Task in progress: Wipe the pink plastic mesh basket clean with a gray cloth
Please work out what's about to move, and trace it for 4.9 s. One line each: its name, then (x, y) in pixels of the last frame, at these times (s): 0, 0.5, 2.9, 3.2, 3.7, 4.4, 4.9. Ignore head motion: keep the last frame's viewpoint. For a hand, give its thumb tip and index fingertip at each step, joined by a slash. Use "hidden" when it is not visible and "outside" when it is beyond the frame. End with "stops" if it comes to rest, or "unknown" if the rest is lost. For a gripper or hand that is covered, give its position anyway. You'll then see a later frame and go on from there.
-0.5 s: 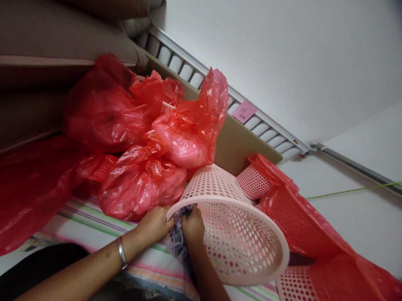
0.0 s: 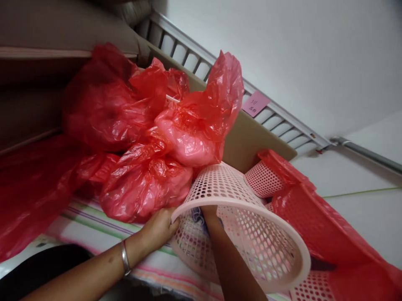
pink plastic mesh basket: (237, 229) (237, 235) (238, 238) (236, 241) (239, 239) (238, 245) (240, 244)
gray cloth: (186, 245) (186, 256) (195, 229) (182, 260) (185, 254) (190, 246) (191, 244)
left hand: (178, 220)/(184, 221) (182, 222)/(186, 222) (175, 222)/(181, 223) (178, 221)/(182, 224) (177, 223)/(183, 225) (180, 223)/(183, 224) (182, 238)/(183, 247)

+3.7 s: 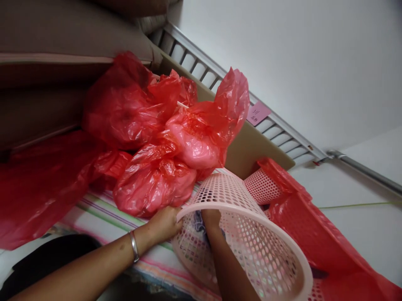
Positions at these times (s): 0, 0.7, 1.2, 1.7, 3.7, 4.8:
pink plastic mesh basket: (239, 237) (238, 243) (240, 243) (243, 237) (251, 246) (246, 241)
gray cloth: (186, 251) (190, 244) (191, 243) (203, 217) hidden (204, 224)
left hand: (181, 220)/(186, 223) (184, 221)/(186, 222) (185, 236)/(185, 244) (186, 219)/(185, 228) (189, 228)/(190, 234) (186, 224)/(189, 227)

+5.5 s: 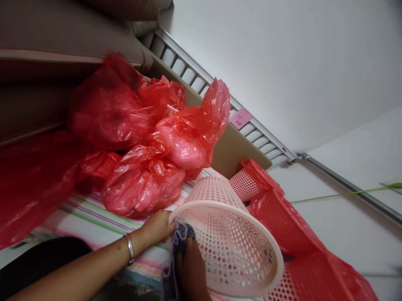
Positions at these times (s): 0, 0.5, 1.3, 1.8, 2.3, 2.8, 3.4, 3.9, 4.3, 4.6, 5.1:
pink plastic mesh basket: (224, 237) (228, 233) (226, 240) (225, 232) (223, 229) (219, 230) (223, 225) (224, 233) (224, 234) stops
gray cloth: (177, 253) (193, 227) (175, 257) (180, 243) (184, 232) (174, 256) (179, 249) (183, 245) (178, 254) (184, 245) (191, 235)
left hand: (175, 223)/(175, 227) (173, 223)/(176, 228) (180, 237)/(182, 238) (173, 228)/(178, 232) (170, 224)/(175, 227) (169, 224)/(174, 226) (172, 222)/(175, 225) (181, 241)/(180, 245) (178, 244)/(181, 245) (178, 244)/(183, 245) (179, 241)/(184, 245)
right hand: (183, 250)/(184, 238) (197, 204)/(197, 203) (184, 250)/(186, 239) unknown

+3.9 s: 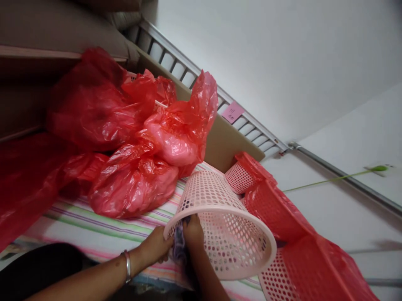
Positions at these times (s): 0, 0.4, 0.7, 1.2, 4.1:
gray cloth: (180, 241) (175, 250) (181, 241) (187, 230) (190, 231)
left hand: (176, 238)/(176, 241) (174, 240)/(177, 241) (173, 241)/(179, 241) (175, 238)/(179, 241) outside
right hand: (187, 219)/(189, 212) (185, 237)/(186, 227) unknown

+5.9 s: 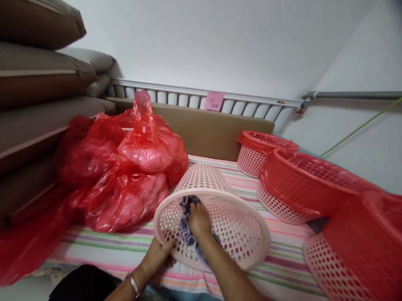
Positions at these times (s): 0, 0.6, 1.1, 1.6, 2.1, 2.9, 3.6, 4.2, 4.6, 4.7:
pink plastic mesh basket: (210, 219) (209, 217) (205, 221) (211, 218) (205, 220) (212, 219) (204, 220) (196, 206) (187, 201) (185, 199)
gray cloth: (190, 222) (187, 227) (176, 260) (192, 213) (179, 244) (195, 218) (199, 209) (199, 209) (192, 219) (191, 221)
left hand: (177, 236)/(176, 241) (174, 234)/(175, 247) (167, 231)/(174, 226) (169, 232)/(174, 246) (169, 231)/(175, 232) (170, 232)/(174, 246) (170, 229)/(172, 243) (202, 218)/(208, 200) unknown
right hand: (194, 212)/(191, 206) (188, 209)/(187, 202) (183, 242)/(178, 228) (189, 190)/(188, 187) (180, 225)/(182, 219) (192, 194)/(189, 190) (243, 254)/(259, 241) (227, 235)/(224, 222) (216, 233)/(213, 228) (215, 231)/(212, 227)

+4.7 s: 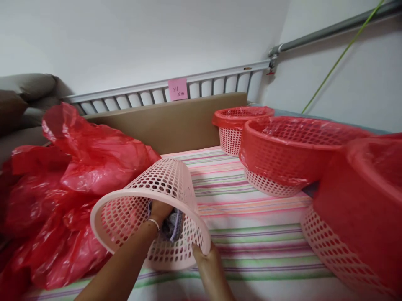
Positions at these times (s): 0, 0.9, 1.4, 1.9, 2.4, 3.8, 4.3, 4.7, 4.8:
pink plastic mesh basket: (155, 214) (157, 218) (153, 219) (152, 218) (156, 217) (164, 215) (168, 212) (162, 227) (157, 233)
gray cloth: (156, 243) (154, 265) (154, 216) (165, 236) (164, 204) (170, 199) (177, 212) (179, 249) (176, 252)
right hand: (193, 242)/(192, 236) (192, 241)/(193, 237) (193, 236)/(192, 233) (194, 237)/(192, 228) (195, 240)/(192, 230) (207, 228)/(205, 221) (207, 230)/(206, 222) (207, 233)/(206, 228) (204, 234)/(202, 229)

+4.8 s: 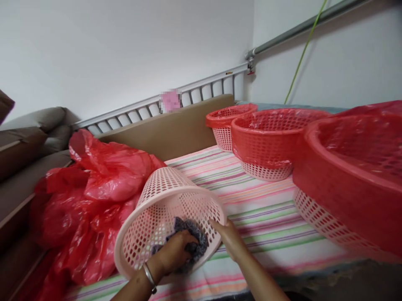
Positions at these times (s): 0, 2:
pink plastic mesh basket: (170, 224) (167, 212)
gray cloth: (188, 241) (178, 206)
left hand: (187, 251)/(199, 243) (183, 198)/(183, 194)

